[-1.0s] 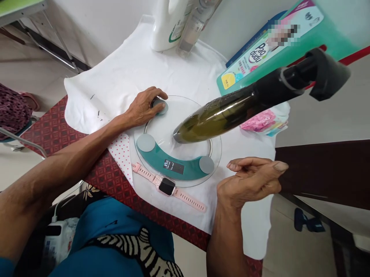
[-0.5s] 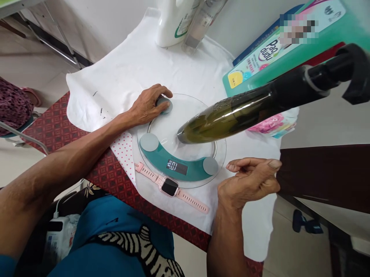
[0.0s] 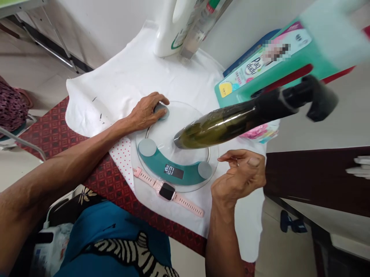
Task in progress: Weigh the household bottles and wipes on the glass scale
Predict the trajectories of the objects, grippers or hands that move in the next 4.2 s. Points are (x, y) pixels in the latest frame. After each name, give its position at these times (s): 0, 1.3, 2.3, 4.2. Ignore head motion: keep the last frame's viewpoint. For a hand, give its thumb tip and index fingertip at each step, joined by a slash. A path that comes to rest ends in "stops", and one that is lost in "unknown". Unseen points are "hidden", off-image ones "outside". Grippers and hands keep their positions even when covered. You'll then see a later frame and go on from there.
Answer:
dark green pump bottle: (240, 119) (236, 84) (241, 81) (241, 81)
white detergent jug with green label: (175, 25) (175, 25) outside (264, 110)
right hand: (255, 158)/(229, 154) (257, 56)/(266, 61) outside unknown

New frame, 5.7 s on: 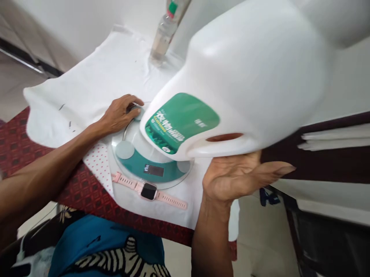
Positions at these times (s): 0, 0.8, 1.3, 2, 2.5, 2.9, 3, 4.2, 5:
white detergent jug with green label: (243, 88) (355, 143) (275, 122) (262, 106) stops
clear plastic bottle with white cap: (164, 35) (164, 35) (164, 35) (164, 35) (163, 37) (179, 39) (190, 45) (201, 119) (201, 119)
right hand: (280, 149)/(221, 144) outside/(355, 199) (295, 128)/(278, 153) (192, 15)/outside (161, 11)/(169, 12) (178, 13)/(184, 23) (187, 15)/(196, 30) (222, 146)/(208, 145) (211, 149)/(201, 146)

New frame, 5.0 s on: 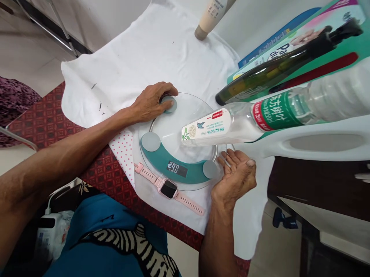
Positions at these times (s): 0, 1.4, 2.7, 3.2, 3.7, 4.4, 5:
clear plastic bottle with white cap: (254, 121) (253, 127) (292, 166) stops
beige Rejoice tube: (213, 15) (213, 15) (213, 15) outside outside (294, 104) (279, 113)
right hand: (254, 159)/(235, 152) (246, 118)/(262, 102) (325, 10)/outside unknown

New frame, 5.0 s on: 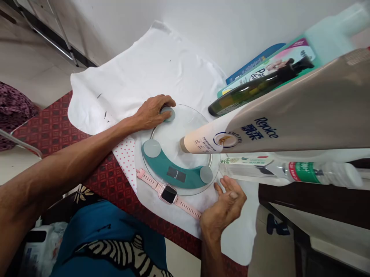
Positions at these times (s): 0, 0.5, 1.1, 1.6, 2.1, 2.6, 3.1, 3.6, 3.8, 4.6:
beige Rejoice tube: (272, 123) (272, 123) (272, 123) (272, 123) (272, 123) (272, 123) (272, 123) (256, 127) (257, 125) (335, 3)
right hand: (239, 191)/(228, 178) (241, 188)/(223, 175) (228, 184)/(219, 173) (238, 179)/(221, 170) (235, 180)/(221, 169) (230, 180)/(222, 169) (228, 173)/(243, 165) (248, 149)/(254, 132) (254, 128)/(254, 118) outside

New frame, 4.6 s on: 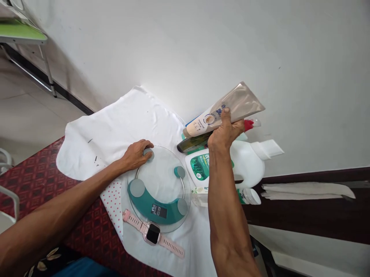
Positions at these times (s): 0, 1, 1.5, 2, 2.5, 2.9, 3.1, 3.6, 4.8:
clear plastic bottle with white cap: (203, 196) (203, 196) (203, 196) (203, 196) (203, 196) (203, 196) (203, 196) (203, 196) (197, 172)
beige Rejoice tube: (225, 110) (194, 118) (197, 120) stops
right hand: (226, 108)/(226, 108) (196, 107)/(216, 104) (203, 175)/(223, 167) (206, 196)/(205, 192) (208, 196)/(196, 193) (208, 198)/(196, 195) (208, 198)/(196, 196) (242, 202)/(261, 212) (201, 167)/(208, 159)

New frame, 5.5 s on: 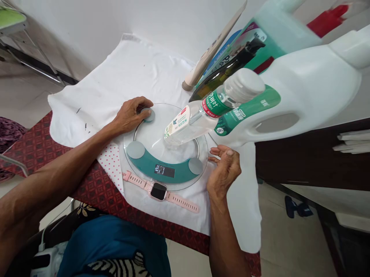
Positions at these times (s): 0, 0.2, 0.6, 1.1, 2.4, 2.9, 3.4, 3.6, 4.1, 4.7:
dark green pump bottle: (225, 72) (225, 72) (225, 72) (225, 72) (225, 72) (225, 72) (225, 72) (225, 72) (222, 74) (203, 97)
clear plastic bottle with white cap: (202, 114) (202, 114) (202, 114) (202, 114) (194, 105) (174, 7) (169, 17) stops
left hand: (148, 113)/(152, 108) (148, 113)/(152, 108) (148, 114)/(152, 108) (147, 113)/(152, 108) (201, 122)/(188, 105) (177, 35)/(166, 24) (176, 40)/(165, 19) (211, 35)/(202, 13) (239, 72)/(235, 62) (238, 92)/(215, 87)
right hand: (232, 151)/(216, 148) (229, 149)/(213, 146) (227, 149)/(206, 145) stops

